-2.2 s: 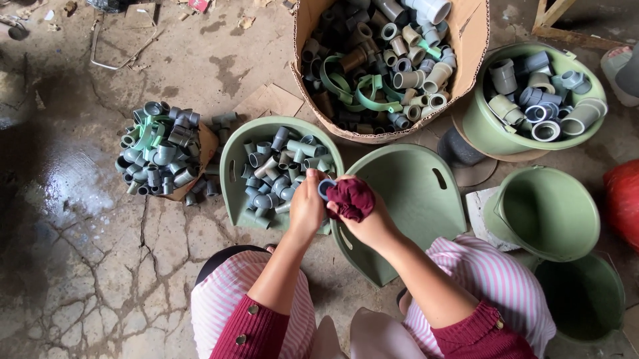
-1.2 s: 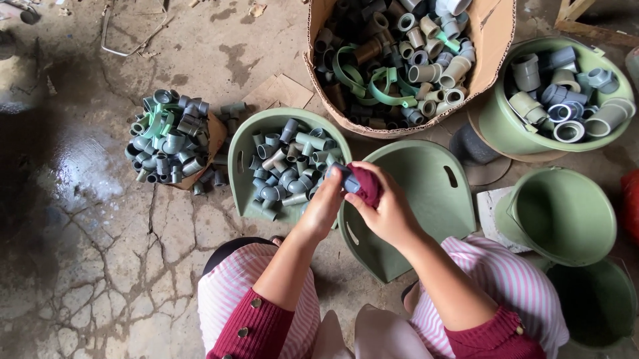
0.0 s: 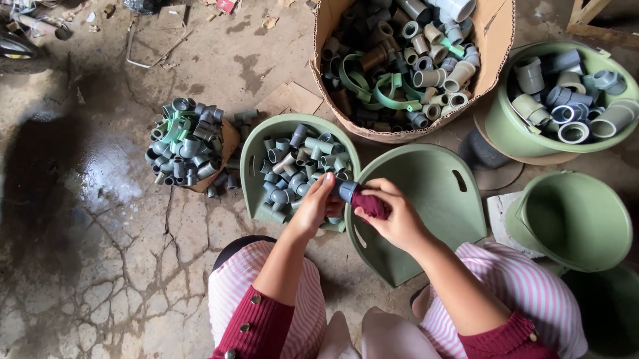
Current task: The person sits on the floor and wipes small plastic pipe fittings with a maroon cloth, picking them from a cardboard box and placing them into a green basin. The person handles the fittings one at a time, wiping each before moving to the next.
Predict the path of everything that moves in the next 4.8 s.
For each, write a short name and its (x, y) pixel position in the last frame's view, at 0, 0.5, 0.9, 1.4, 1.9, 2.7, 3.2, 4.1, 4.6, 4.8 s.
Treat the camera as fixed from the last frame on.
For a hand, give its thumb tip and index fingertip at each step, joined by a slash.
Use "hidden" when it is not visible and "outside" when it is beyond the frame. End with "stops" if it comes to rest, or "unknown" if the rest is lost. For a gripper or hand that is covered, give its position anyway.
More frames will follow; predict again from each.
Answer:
maroon cloth: (369, 204) (378, 244) (388, 219) (561, 110) (481, 89) (343, 68) (359, 83) (384, 192) (354, 195) (372, 181)
short blue-grey pipe socket: (346, 190) (357, 204) (374, 218) (549, 85) hidden hidden hidden (542, 67) stops
large grey pipe elbow: hidden hidden hidden hidden hidden hidden (338, 66) (362, 190) (361, 194) (361, 196)
left hand: (332, 174)/(338, 186) (353, 171)/(365, 196) (381, 189)/(386, 216) (388, 181)/(405, 208) (368, 159)/(384, 175) (304, 112)/(314, 113) (306, 112)/(315, 113) (342, 183)/(372, 186) (366, 206)/(346, 221) (361, 208)/(348, 217)
right hand: (355, 213)/(362, 197) (367, 255)/(359, 242) (373, 228)/(373, 197) (587, 97)/(571, 88) (547, 68)/(492, 67) (340, 71)/(336, 71) (350, 65)/(351, 58) (385, 217)/(402, 148) (339, 206)/(343, 169) (364, 173)/(358, 160)

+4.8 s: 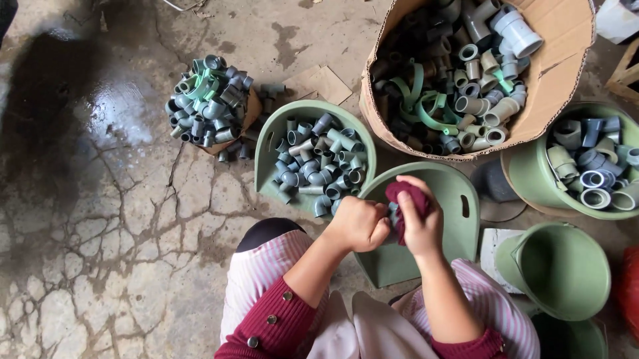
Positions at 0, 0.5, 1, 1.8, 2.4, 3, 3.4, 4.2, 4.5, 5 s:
maroon cloth: (409, 201) (387, 197) (422, 207) (399, 223) (392, 191) (442, 176) (432, 197) (413, 194) (412, 183) (375, 207)
large grey pipe elbow: (393, 211) (372, 175) (400, 223) (381, 252) (367, 207) (398, 191) (390, 206) (385, 209) (391, 220) (361, 185)
left hand: (390, 223)/(374, 227) (355, 173)/(367, 186) (380, 191)/(382, 224) (398, 221)/(365, 236) (339, 163)/(366, 170) (410, 211)/(399, 178) (387, 191)/(405, 217) (399, 234)/(379, 216) (380, 241)/(379, 207) (353, 180)/(366, 181)
right hand: (404, 192)/(400, 178) (376, 199)/(395, 172) (425, 189)/(411, 179) (379, 205)/(376, 202) (371, 179)/(370, 179) (432, 158)/(429, 170) (438, 234)/(403, 162) (394, 186)/(401, 180) (401, 171)/(402, 187) (358, 225)/(369, 187)

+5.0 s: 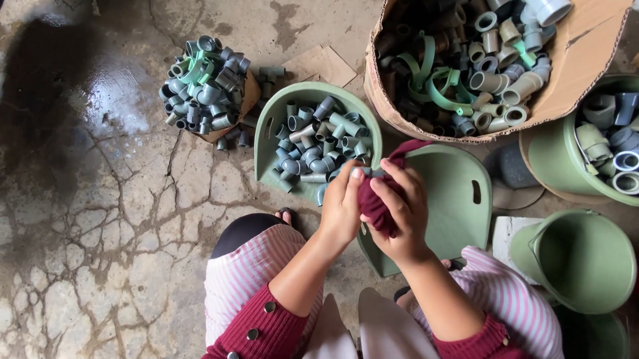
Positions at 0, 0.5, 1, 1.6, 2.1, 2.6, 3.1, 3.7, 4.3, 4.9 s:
maroon cloth: (379, 200) (397, 192) (366, 227) (456, 185) (392, 188) (438, 235) (458, 216) (418, 222) (404, 217) (450, 183)
large grey pipe elbow: (363, 175) (362, 177) (351, 189) (410, 179) (376, 151) (398, 164) (388, 153) (404, 174) (399, 180) (411, 210)
left hand: (355, 169)/(370, 170) (319, 158)/(357, 163) (323, 147)/(351, 166) (405, 209)/(404, 194) (354, 158)/(397, 183) (405, 205)/(405, 183) (400, 193)/(396, 164) (406, 217)/(402, 179) (401, 212)/(389, 170) (393, 238)/(406, 194)
right hand: (360, 220)/(373, 177) (428, 175)/(401, 154) (365, 213)/(367, 202) (443, 174)/(452, 170) (387, 185)/(386, 172) (415, 175)/(403, 166) (475, 182)/(452, 167) (424, 203)/(427, 191) (405, 229)/(393, 185) (464, 147)/(473, 144)

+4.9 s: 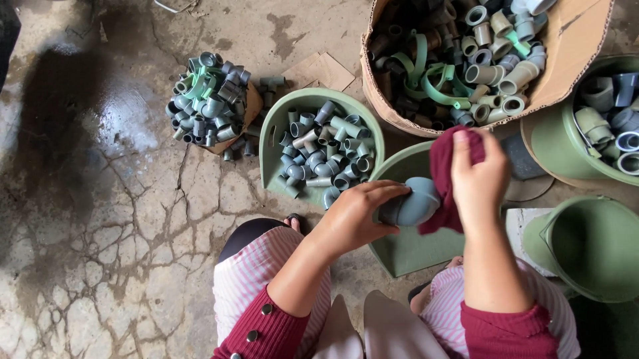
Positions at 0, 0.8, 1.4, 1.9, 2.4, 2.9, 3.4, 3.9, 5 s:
maroon cloth: (449, 175) (402, 183) (401, 205) (354, 210) (353, 163) (351, 169) (346, 127) (363, 124) (381, 153)
large grey pipe elbow: (411, 202) (379, 188) (384, 197) (346, 193) hidden hidden hidden hidden hidden
left hand: (395, 231)/(405, 187) (373, 211)/(379, 146) (380, 224)/(376, 160) (253, 125)/(262, 119) (233, 122)/(241, 118) (260, 117)/(266, 113) (334, 123)/(337, 119) (346, 120)/(347, 121) (358, 144)/(362, 150)
right hand: (460, 137)/(469, 135) (376, 204)/(399, 142) (387, 167)/(387, 167) (364, 188)/(362, 190) (351, 152)/(362, 151) (371, 149)/(359, 153) (356, 112)/(351, 94) (463, 108)/(476, 92) (372, 192)/(379, 169)

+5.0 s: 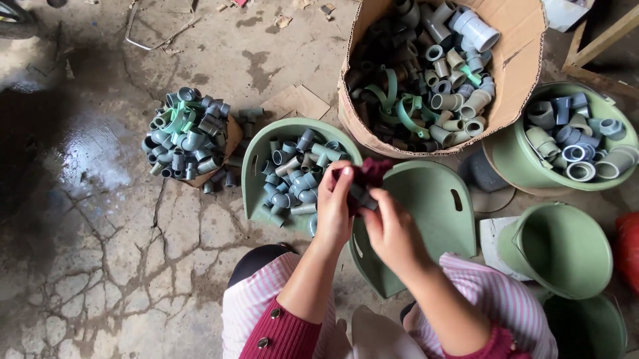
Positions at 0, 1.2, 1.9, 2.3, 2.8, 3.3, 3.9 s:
maroon cloth: (369, 176) (358, 184) (361, 210) (339, 198) (376, 189) (363, 188) (361, 206)
grey threaded pipe adapter: (363, 197) (376, 203) (370, 210) (382, 210) (383, 198) (371, 211) (381, 209)
left hand: (348, 169)/(351, 173) (323, 165)/(351, 157) (331, 189)/(374, 188) (310, 177)/(335, 175) (369, 189)/(373, 167) (353, 191)/(357, 172) (367, 191)/(377, 189)
right hand: (364, 211)/(370, 190) (378, 219)/(393, 201) (370, 220)/(369, 202) (382, 223)/(391, 228) (378, 204)/(384, 190) (374, 230)/(370, 199) (372, 214)/(376, 198)

